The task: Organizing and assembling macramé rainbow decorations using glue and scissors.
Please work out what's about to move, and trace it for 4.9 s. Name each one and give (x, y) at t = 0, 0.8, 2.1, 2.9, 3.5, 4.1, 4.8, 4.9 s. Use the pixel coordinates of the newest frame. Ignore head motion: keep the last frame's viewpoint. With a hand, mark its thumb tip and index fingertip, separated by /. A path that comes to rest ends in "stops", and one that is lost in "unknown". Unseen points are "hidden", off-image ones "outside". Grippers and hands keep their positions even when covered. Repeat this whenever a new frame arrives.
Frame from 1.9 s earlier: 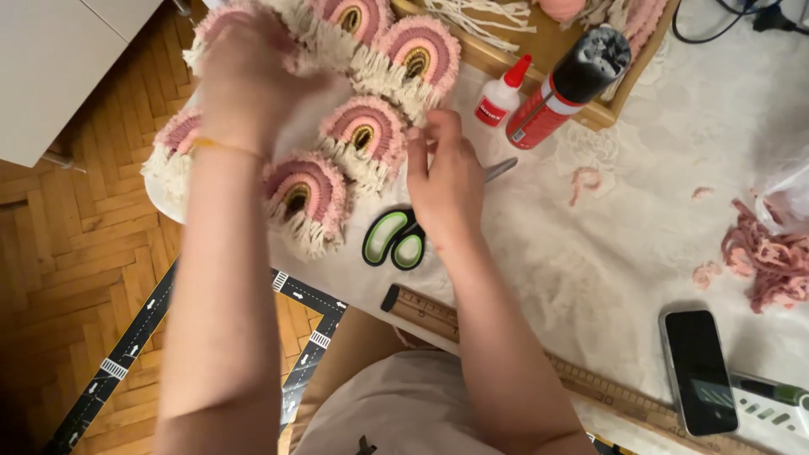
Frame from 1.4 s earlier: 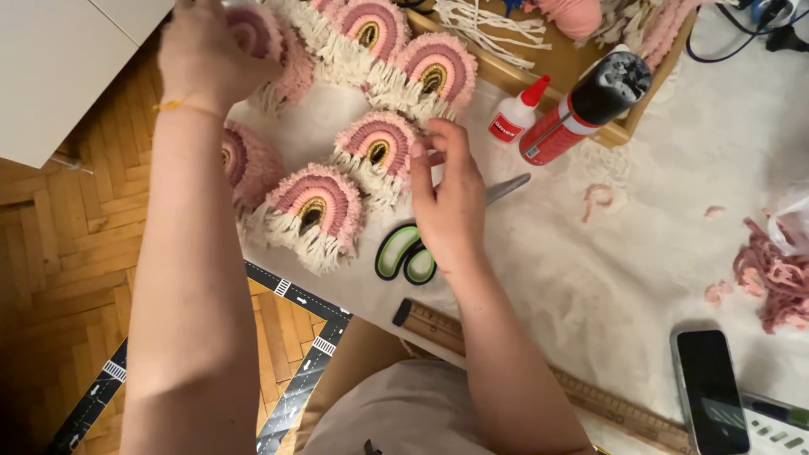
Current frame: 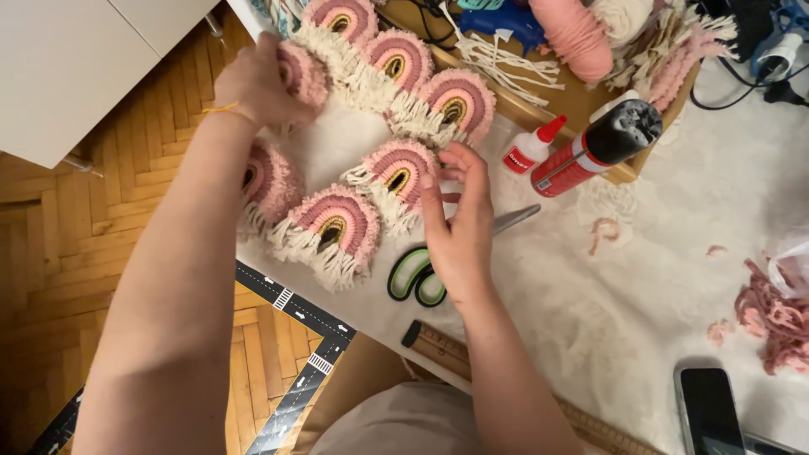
stack of pink macramé rainbows: (288, 83) (296, 85) (370, 141) (353, 113) (360, 130) stops
stack of pink macramé rainbows: (450, 111) (450, 111) (450, 111) (450, 111) (471, 115) (469, 115) (477, 111) (481, 111)
left hand: (308, 118)/(270, 41) (310, 134)/(304, 29) (407, 99)/(384, 38) (376, 146)/(340, 78) (488, 128)/(467, 63) (479, 146)/(467, 92) (480, 130)/(474, 77) (481, 127)/(475, 73)
right hand: (424, 177)/(450, 147) (424, 183)/(450, 151) (428, 187)/(438, 158) (491, 178)/(514, 154) (508, 166)/(495, 151) (482, 158)/(475, 143) (443, 167)/(448, 145) (445, 168)/(452, 144)

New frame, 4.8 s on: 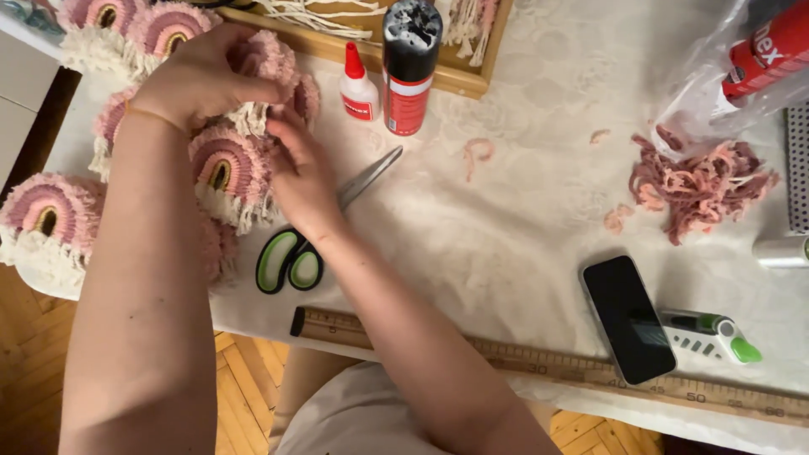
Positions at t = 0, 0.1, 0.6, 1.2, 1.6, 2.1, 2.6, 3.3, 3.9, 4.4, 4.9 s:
stack of pink macramé rainbows: (169, 38) (169, 38) (169, 38) (169, 38) (169, 38) (169, 38) (209, 56) (214, 53) (173, 35) (156, 35) (214, 61)
left hand: (280, 97)/(264, 44) (279, 94)/(263, 39) (294, 99)/(271, 50) (219, 63)/(189, 36) (235, 83)/(153, 36) (303, 106)/(239, 45) (225, 60)/(182, 26) (239, 57)/(192, 38) (207, 75)/(124, 3) (196, 73)/outside (248, 78)/(200, 35)
right hand: (273, 148)/(267, 123) (272, 149)/(267, 122) (284, 145)/(297, 107) (288, 152)/(304, 102) (246, 156)/(272, 107) (267, 139)/(299, 87) (257, 144)/(276, 90) (236, 153)/(250, 101) (236, 160)/(263, 107) stops

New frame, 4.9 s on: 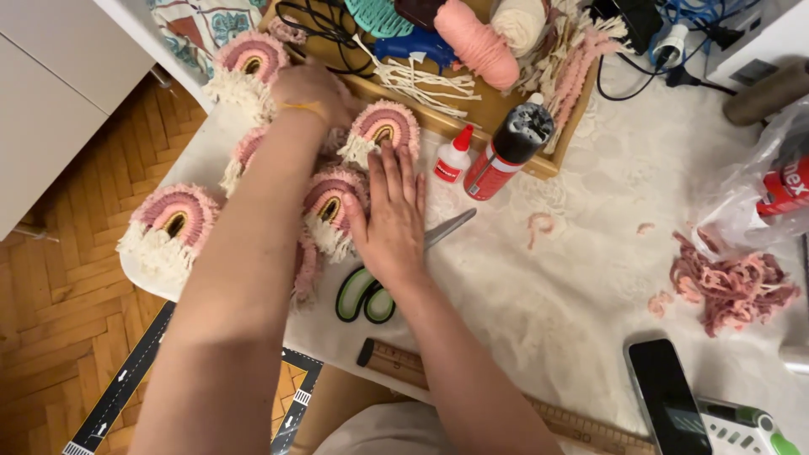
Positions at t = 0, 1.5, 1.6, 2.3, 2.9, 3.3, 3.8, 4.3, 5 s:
stack of pink macramé rainbows: (248, 70) (248, 70) (248, 70) (248, 70) (269, 87) (267, 81) (229, 47) (338, 213) (360, 208)
left hand: (354, 119)/(320, 76) (298, 66)/(311, 56) (318, 78)/(330, 83) (258, 44)/(276, 31) (286, 88)/(257, 74) (293, 89)/(289, 74) (262, 79)/(221, 40) (351, 232)/(310, 217) (326, 269)/(299, 199)
right hand: (348, 194)/(376, 154) (348, 191)/(378, 152) (347, 192)/(377, 151) (349, 192)/(377, 153) (348, 196)/(372, 154) (348, 198)/(369, 160) (349, 194)/(376, 149) (326, 269)/(337, 183) (353, 234)/(358, 174)

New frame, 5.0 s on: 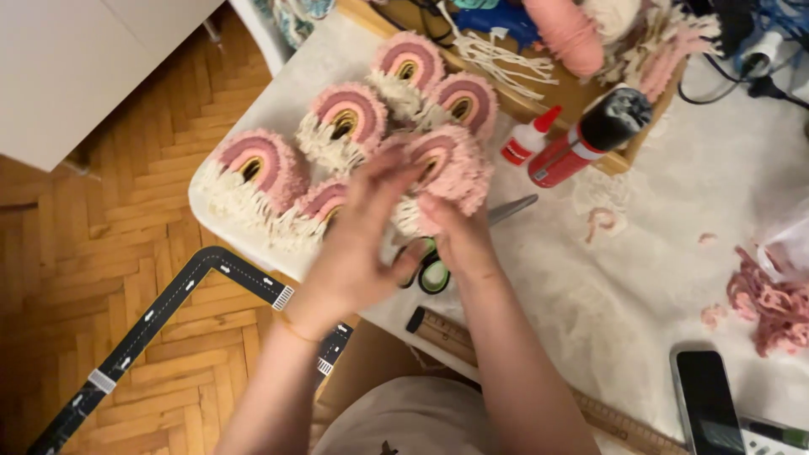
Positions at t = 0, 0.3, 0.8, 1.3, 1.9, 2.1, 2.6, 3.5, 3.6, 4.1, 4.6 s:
stack of pink macramé rainbows: (253, 176) (258, 182) (263, 199) (267, 215) (271, 228) (266, 230) (271, 49) (351, 55) (343, 33) stops
stack of pink macramé rainbows: (442, 174) (431, 181) (429, 185) (425, 184) (421, 185) (420, 183) (452, 115) (491, 110) (492, 107) (423, 152) (447, 268)
left hand: (400, 229)/(394, 155) (277, 158)/(236, 122) (279, 189)/(275, 180) (281, 205)/(282, 192) (277, 223)/(272, 190) (275, 228)/(274, 200) (269, 44)/(279, 31) (363, 47)/(349, 12) (384, 46)/outside (429, 214)/(409, 158) (368, 200)/(357, 166)
right hand: (425, 201)/(433, 144) (424, 203)/(437, 156) (422, 203)/(435, 157) (416, 202)/(435, 153) (412, 203)/(431, 151) (411, 202)/(434, 148) (433, 162)/(464, 101) (448, 166)/(510, 98) (445, 166)/(513, 98) (401, 206)/(472, 107) (456, 267)/(476, 210)

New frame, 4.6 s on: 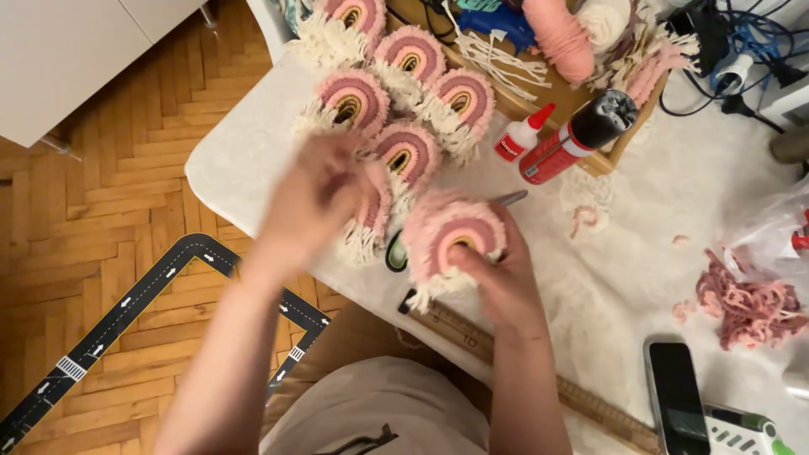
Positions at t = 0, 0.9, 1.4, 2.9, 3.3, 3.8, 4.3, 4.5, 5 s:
stack of pink macramé rainbows: (344, 111) (315, 94) (306, 80) (309, 60) stops
stack of pink macramé rainbows: (453, 245) (471, 232) (492, 215) (518, 225) (519, 229) (524, 232) (476, 222) (414, 198) (267, 137)
stack of pink macramé rainbows: (362, 212) (362, 212) (362, 212) (372, 193) (386, 205) (437, 156) (428, 151) stops
left hand: (379, 179)/(367, 148) (325, 96)/(310, 83) (327, 79)/(271, 38) (400, 211)/(342, 107) (400, 239)/(354, 155) (446, 201)/(410, 119) (425, 195)/(403, 136) (387, 203)/(380, 163) (251, 131)/(248, 110)
right hand: (455, 252)/(475, 199) (473, 236)/(498, 195) (491, 218)/(522, 181) (514, 228)/(551, 190) (516, 234)/(556, 197) (520, 237)/(562, 200) (467, 223)/(504, 186) (409, 203)/(444, 164) (296, 179)/(318, 136)

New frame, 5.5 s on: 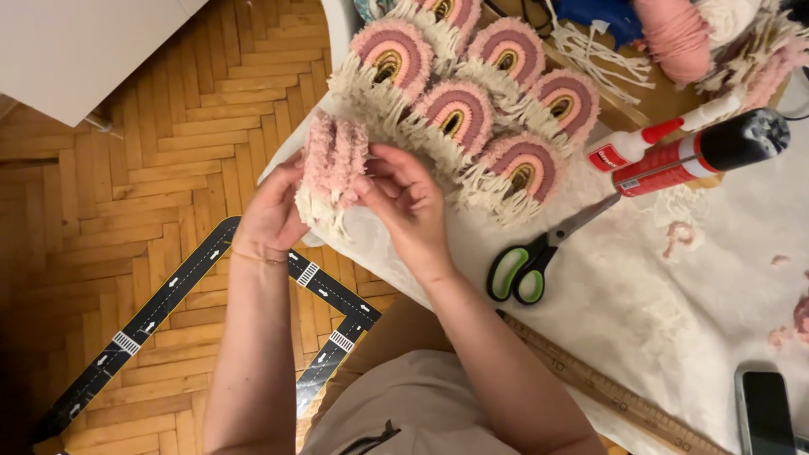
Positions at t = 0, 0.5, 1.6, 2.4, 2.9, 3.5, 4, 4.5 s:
stack of pink macramé rainbows: (334, 168) (344, 172) (342, 175) (349, 174) (335, 178) (353, 173) (338, 173) (324, 164)
left hand: (308, 166)/(334, 139) (309, 164)/(340, 141) (312, 164)/(341, 139) (295, 149)/(304, 148) (274, 148)/(273, 152) (363, 221)/(327, 132) (367, 213)/(324, 134) (354, 203)/(327, 123)
right hand: (362, 186)/(370, 149) (371, 182)/(380, 146) (350, 195)/(373, 146) (352, 195)/(378, 139) (344, 206)/(367, 144) (373, 178)/(376, 143) (369, 181)/(363, 150) (365, 181)/(354, 144)

